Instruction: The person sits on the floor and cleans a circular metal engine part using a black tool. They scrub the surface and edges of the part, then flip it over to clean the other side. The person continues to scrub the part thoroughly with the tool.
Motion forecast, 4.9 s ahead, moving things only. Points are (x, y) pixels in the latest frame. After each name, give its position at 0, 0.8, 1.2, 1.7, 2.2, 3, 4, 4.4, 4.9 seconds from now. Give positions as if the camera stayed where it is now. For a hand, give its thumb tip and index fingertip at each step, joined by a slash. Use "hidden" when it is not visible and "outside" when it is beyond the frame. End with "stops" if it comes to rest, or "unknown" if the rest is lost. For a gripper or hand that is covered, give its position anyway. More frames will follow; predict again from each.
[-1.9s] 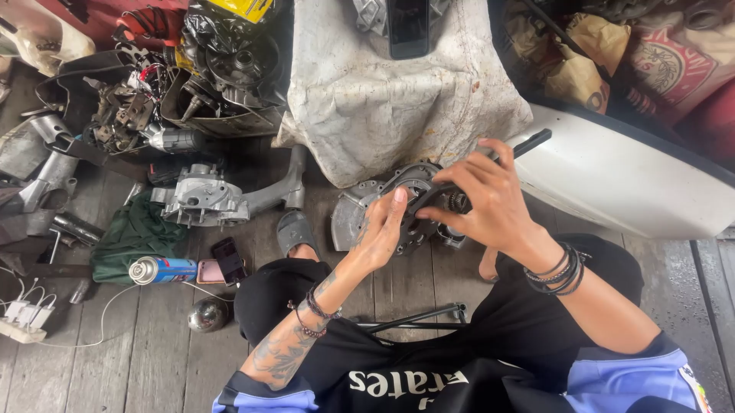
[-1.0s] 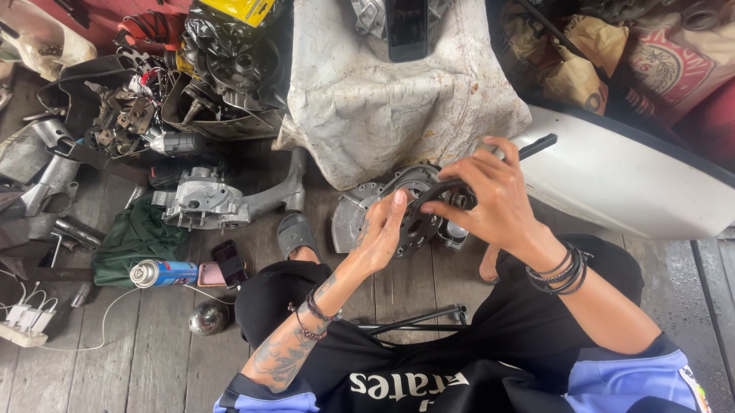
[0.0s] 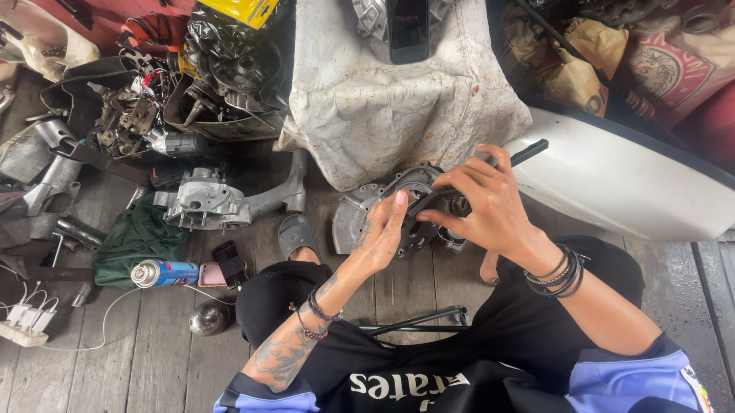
left hand: (399, 193)/(415, 221) (393, 195)/(421, 208) (389, 179)/(416, 196) (394, 199)/(409, 212) (396, 184)/(416, 199) (390, 185)/(414, 198) (389, 169)/(420, 190) (392, 167)/(418, 194) (399, 171)/(426, 192)
right hand: (419, 212)/(436, 187) (421, 206)/(439, 182) (419, 197)/(441, 179) (419, 201)/(440, 182) (418, 202)/(438, 184) (424, 205)/(443, 184) (420, 215)/(438, 188) stops

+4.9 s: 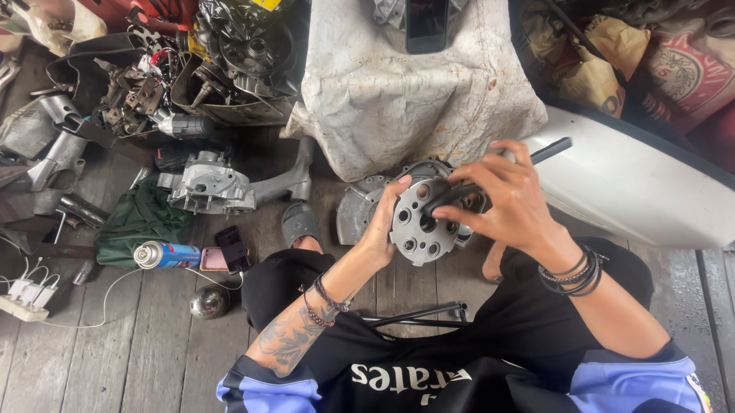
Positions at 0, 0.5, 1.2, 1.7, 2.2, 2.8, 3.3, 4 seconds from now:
round metal plate with holes: (425, 224) (424, 226) (421, 218) (421, 218) (422, 218) (408, 212) (414, 202) (418, 198)
long black tool: (495, 174) (481, 184) (472, 192) (471, 190) (475, 186) (450, 218) (434, 217) (424, 227)
left hand: (414, 166)/(439, 188) (415, 175)/(423, 188) (404, 175)/(405, 186) (404, 175)/(406, 188) (403, 176)/(405, 187) (398, 165)/(411, 181) (405, 152)/(433, 169) (417, 146)/(420, 155)
right hand: (432, 211)/(453, 180) (421, 228)/(438, 194) (420, 233)/(437, 204) (416, 233)/(434, 204) (419, 228)/(438, 199) (413, 242)/(430, 205) (423, 216)/(432, 205) (423, 227)/(422, 216)

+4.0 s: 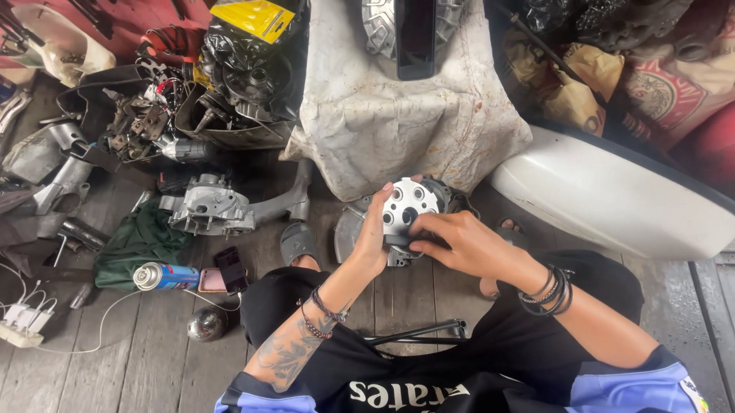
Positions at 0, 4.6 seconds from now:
round metal plate with holes: (409, 213) (366, 187)
long black tool: (416, 241) (413, 163)
left hand: (405, 164)/(410, 173) (352, 167)/(365, 155)

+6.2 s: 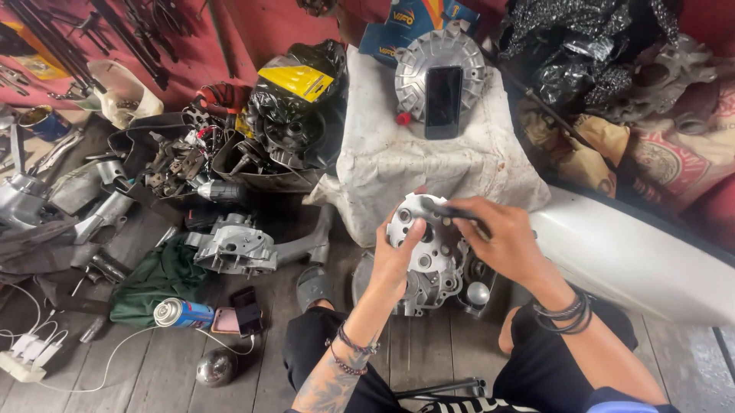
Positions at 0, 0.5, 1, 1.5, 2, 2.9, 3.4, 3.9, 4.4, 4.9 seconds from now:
round metal plate with holes: (423, 233) (430, 228) (440, 234) (440, 236) (444, 236) (449, 233) (451, 235) (446, 240) (458, 244) (449, 244)
long black tool: (457, 213) (487, 231) (511, 222) (486, 238) (514, 217) (520, 210) (533, 208) (533, 207) (504, 227) (491, 240)
left hand: (437, 201)/(406, 200) (423, 210)/(417, 226) (419, 211)/(418, 216) (417, 215)/(426, 229) (420, 214)/(427, 217) (451, 223)/(442, 236) (460, 227)/(446, 234) (453, 229)/(443, 237) (452, 225)/(453, 237) (438, 223)/(449, 228)
right hand: (455, 222)/(446, 207) (434, 250)/(464, 241) (459, 236)/(487, 227) (474, 236)/(482, 231) (469, 229)/(484, 219) (464, 228)/(486, 214) (478, 227)/(499, 215) (478, 223)/(500, 212) (489, 224)/(499, 217) (480, 236)/(485, 228)

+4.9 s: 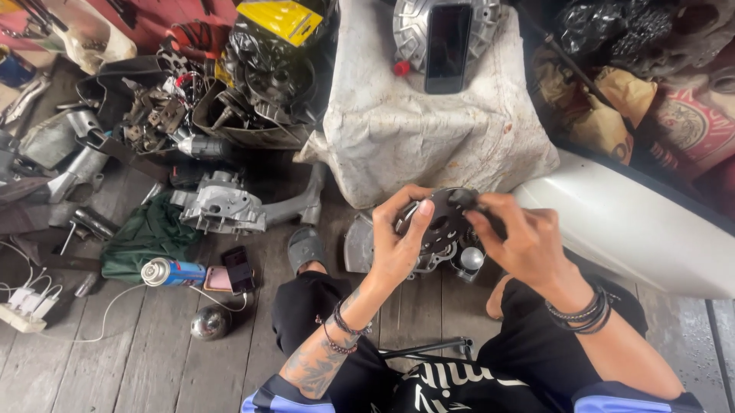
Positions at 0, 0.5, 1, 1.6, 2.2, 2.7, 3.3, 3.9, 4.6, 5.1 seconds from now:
round metal plate with holes: (438, 223) (444, 225) (450, 226) (448, 227) (453, 228) (457, 229) (452, 227) (451, 231) (493, 255) (529, 299)
long black tool: (487, 216) (486, 233) (506, 224) (504, 226) (507, 229) (547, 197) (550, 199) (541, 189) (570, 256) (584, 274)
left hand: (426, 199)/(439, 204) (431, 200)/(442, 211) (436, 201)/(446, 214) (435, 203)/(446, 213) (442, 203)/(452, 212) (444, 208)/(459, 212) (426, 218)/(453, 213) (407, 198)/(439, 212) (478, 307)/(481, 244) (524, 342)/(529, 276)
right hand: (475, 211)/(481, 203) (475, 224)/(481, 218) (488, 219)/(495, 212) (490, 220)/(498, 216) (491, 215)/(493, 211) (499, 213)/(512, 196) (459, 236)/(499, 198) (543, 219)/(496, 188) (526, 235)/(513, 237) (555, 264)/(525, 262)

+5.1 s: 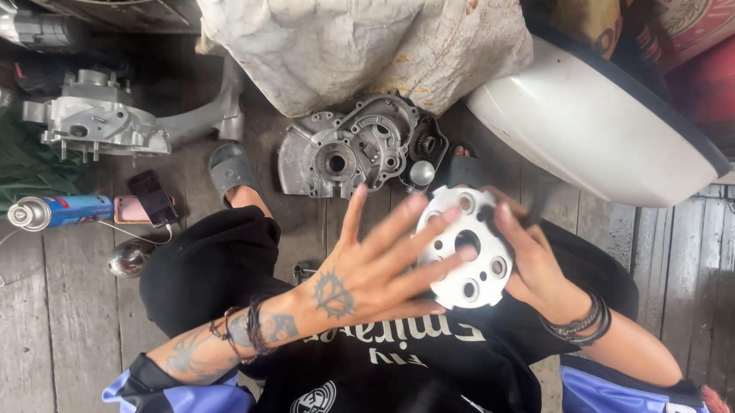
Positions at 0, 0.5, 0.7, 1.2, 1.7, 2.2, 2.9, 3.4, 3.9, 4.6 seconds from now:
round metal plate with holes: (465, 247) (414, 221) (386, 200) (323, 201) (323, 199) (363, 194) (362, 188) (343, 189) (338, 186) (346, 189)
long black tool: (531, 218) (476, 237) (463, 209) (421, 203) (418, 196) (440, 194) (432, 195) (404, 226) (400, 219) (404, 228)
left hand: (450, 312)/(463, 240) (439, 204)/(445, 190) (391, 188)/(398, 164) (280, 177)/(344, 143) (287, 180)/(344, 152) (334, 174)/(382, 155) (319, 172)/(369, 143) (297, 172)/(345, 133) (293, 172)/(341, 130) (302, 172)/(361, 136)
right hand: (499, 208)/(467, 199) (438, 276)/(458, 181) (461, 248)/(454, 189) (355, 241)/(391, 209) (355, 234)/(390, 204) (370, 234)/(403, 204) (364, 236)/(401, 203) (379, 229)/(400, 216) (378, 219)/(398, 212) (382, 226)/(403, 222)

